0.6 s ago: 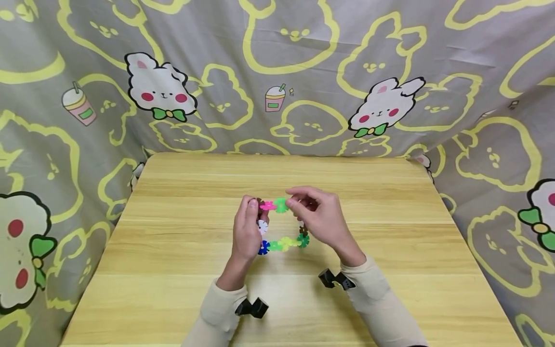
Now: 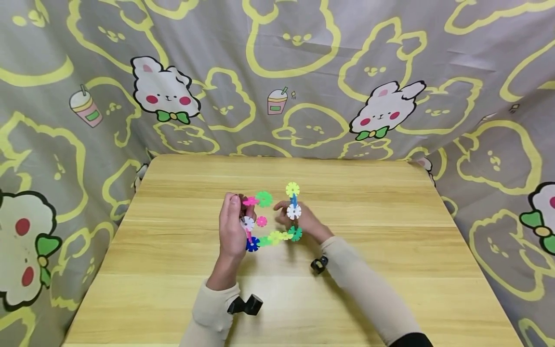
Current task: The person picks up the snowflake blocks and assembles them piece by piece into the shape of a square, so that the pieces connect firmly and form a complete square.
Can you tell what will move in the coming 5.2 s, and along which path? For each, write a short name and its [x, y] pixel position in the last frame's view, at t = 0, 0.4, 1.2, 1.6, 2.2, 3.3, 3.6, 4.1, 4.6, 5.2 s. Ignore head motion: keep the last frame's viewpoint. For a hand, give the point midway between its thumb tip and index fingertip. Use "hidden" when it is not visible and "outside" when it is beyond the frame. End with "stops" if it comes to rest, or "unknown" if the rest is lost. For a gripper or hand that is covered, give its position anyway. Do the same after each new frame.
multicolored snowflake block square frame: [272, 221] [274, 221] [278, 222] [281, 224] [283, 228] stops
pink snowflake block: [262, 222] [262, 222] [310, 191] [290, 204] [293, 206] [292, 211] [292, 206] [291, 205] [292, 204] [296, 208]
left hand: [239, 202] [242, 203] [246, 203] [253, 204] [260, 204] [265, 206] [260, 203] [258, 203] [260, 202] [265, 205]
right hand: [277, 215] [260, 223] [308, 193] [294, 206] [293, 210] [291, 213] [296, 203] [308, 201] [313, 202] [311, 208]

